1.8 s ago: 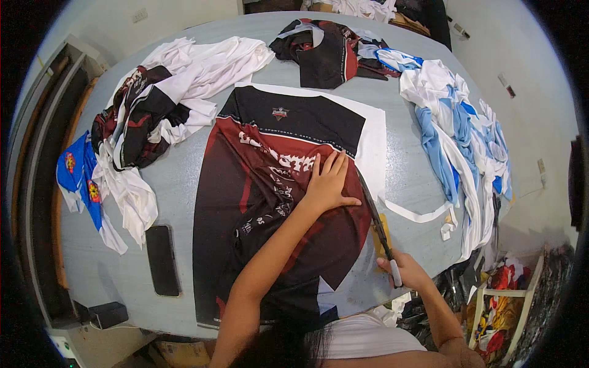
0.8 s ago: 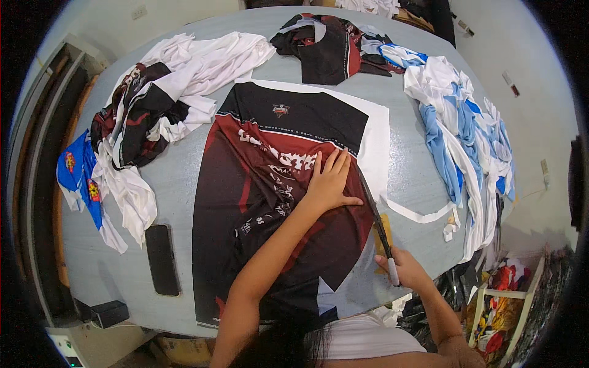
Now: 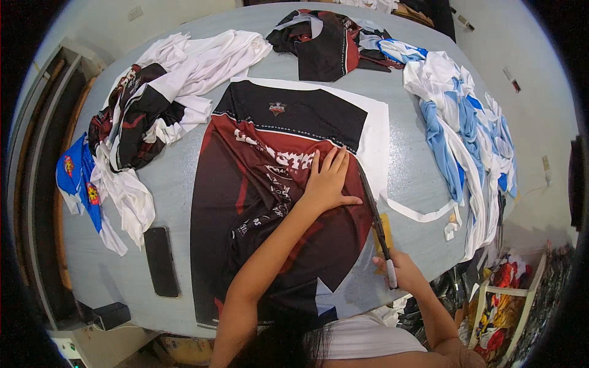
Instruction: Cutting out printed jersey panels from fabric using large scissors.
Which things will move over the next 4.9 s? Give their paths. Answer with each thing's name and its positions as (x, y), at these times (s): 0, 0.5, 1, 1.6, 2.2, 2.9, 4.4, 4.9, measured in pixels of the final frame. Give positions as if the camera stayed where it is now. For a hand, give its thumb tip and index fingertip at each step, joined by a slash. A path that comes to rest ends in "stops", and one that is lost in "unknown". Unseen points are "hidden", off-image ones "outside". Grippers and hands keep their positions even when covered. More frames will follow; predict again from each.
large black scissors: (379, 230) (379, 233) (418, 254) (412, 255) (405, 258) (387, 264) (374, 254) (372, 248)
long white fabric offcut: (375, 153) (375, 153) (382, 157) (382, 151) (381, 169) (377, 174) stops
right hand: (374, 259)/(382, 260) (380, 263)/(379, 268) (413, 293)/(416, 293) (412, 295)/(409, 288) (413, 294)/(412, 289) (393, 306)/(397, 303) (366, 287)/(374, 291) (361, 280)/(373, 282)

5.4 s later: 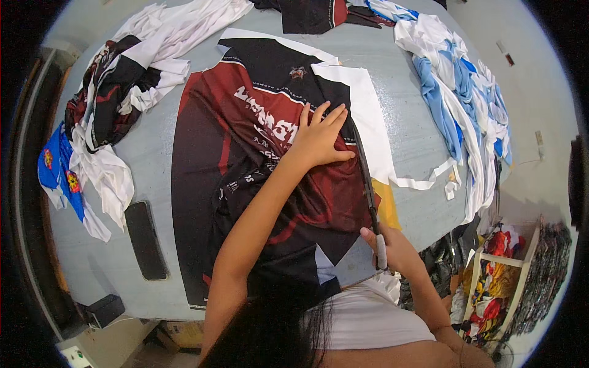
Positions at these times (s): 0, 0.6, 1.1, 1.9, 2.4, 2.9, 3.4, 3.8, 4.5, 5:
large black scissors: (369, 193) (365, 185) (363, 180) (361, 171) (358, 162) (359, 155) (360, 144) (360, 125) (449, 222) (463, 221)
black and red printed jersey panel: (265, 164) (265, 164) (265, 164) (265, 164) (265, 164) (265, 164) (265, 164) (265, 164) (264, 153) (282, 161)
long white fabric offcut: (372, 125) (372, 125) (372, 125) (372, 125) (372, 125) (372, 125) (372, 125) (372, 125) (434, 224) (422, 241)
right hand: (363, 231)/(375, 241) (357, 219)/(369, 236) (353, 212)/(365, 225) (350, 196)/(360, 206) (348, 183)/(355, 206) (349, 171)/(358, 194) (353, 159)/(361, 183) (353, 144)/(352, 153) (438, 232)/(424, 239) (452, 233)/(442, 238)

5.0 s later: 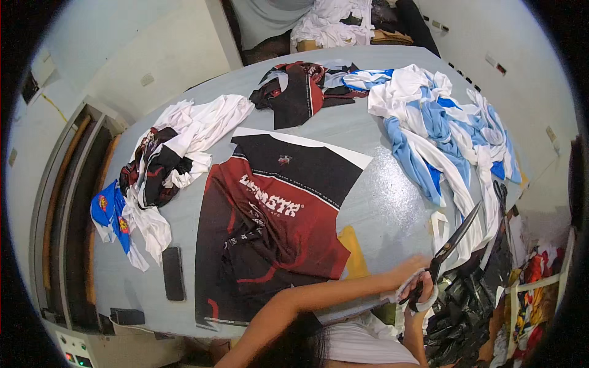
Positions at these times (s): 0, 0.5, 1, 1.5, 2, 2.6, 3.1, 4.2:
large black scissors: (441, 259) (443, 252) (422, 253) (426, 259) (410, 278) (388, 305) (383, 301) (384, 303)
black and red printed jersey panel: (267, 225) (268, 224) (256, 188) (243, 186) (269, 201) (275, 209) stops
left hand: (424, 268)/(427, 254) (312, 210)/(288, 199) (290, 177)/(281, 158) (232, 184)/(227, 179) (372, 219)/(370, 209) (368, 238)/(373, 218) (369, 245)/(375, 224) (370, 253)/(372, 218)
right hand: (429, 273)/(420, 279) (440, 270)/(432, 283) (421, 271)/(416, 283) (420, 282)/(419, 287) (405, 318)/(408, 312) (389, 343)/(390, 338) (373, 334)/(381, 336) (375, 338)/(383, 339)

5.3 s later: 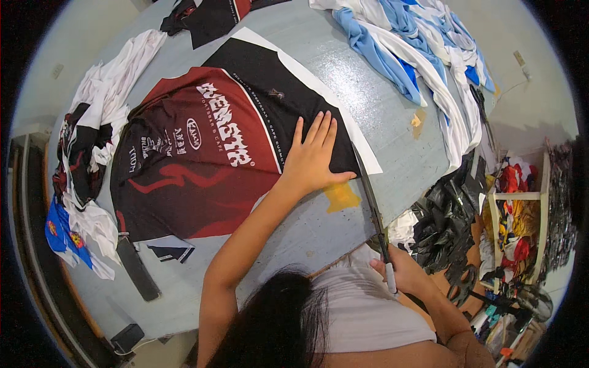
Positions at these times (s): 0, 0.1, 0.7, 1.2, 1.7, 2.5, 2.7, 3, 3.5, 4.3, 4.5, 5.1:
large black scissors: (376, 219) (376, 218) (375, 209) (371, 191) (369, 183) (362, 163) (381, 175) (427, 196) (412, 208) (407, 225) (432, 228) (432, 225)
black and red printed jersey panel: (214, 143) (214, 143) (214, 143) (214, 143) (214, 143) (214, 143) (208, 148) (209, 151) (242, 144) (218, 139) (224, 142) (230, 141)
triangular white fabric offcut: (367, 156) (367, 156) (367, 156) (367, 156) (367, 156) (367, 156) (380, 160) (409, 166) stops
right hand: (371, 263)/(382, 260) (370, 262)/(383, 260) (366, 244)/(377, 247) (366, 230)/(375, 236) (365, 221)/(378, 230) (359, 193)/(374, 204) (383, 208)/(391, 219) (424, 221)/(427, 232) (418, 250)/(417, 250) (402, 260)/(397, 261) (417, 256)/(413, 262) (423, 257)/(424, 262)

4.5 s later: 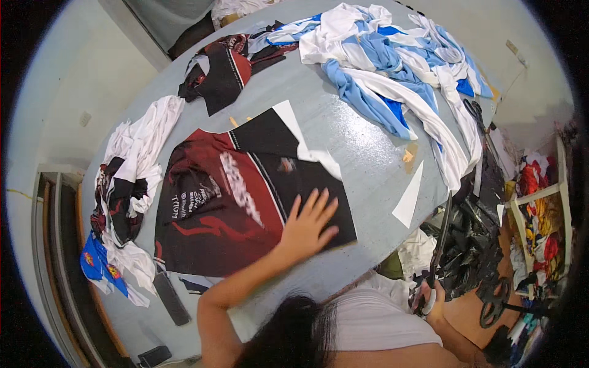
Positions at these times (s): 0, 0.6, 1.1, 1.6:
large black scissors: (438, 253) (434, 251) (454, 234) (405, 244)
black and red printed jersey panel: (241, 198) (246, 197) (257, 200) (249, 207)
triangular white fabric offcut: (408, 201) (408, 201) (430, 268) hidden
left hand: (335, 229)/(335, 200) (306, 115)/(294, 103) (433, 276)/(442, 268) (350, 229)/(337, 182)
right hand: (424, 281)/(422, 288) (427, 282)/(430, 286) (446, 268)/(449, 271) (422, 279)/(426, 274)

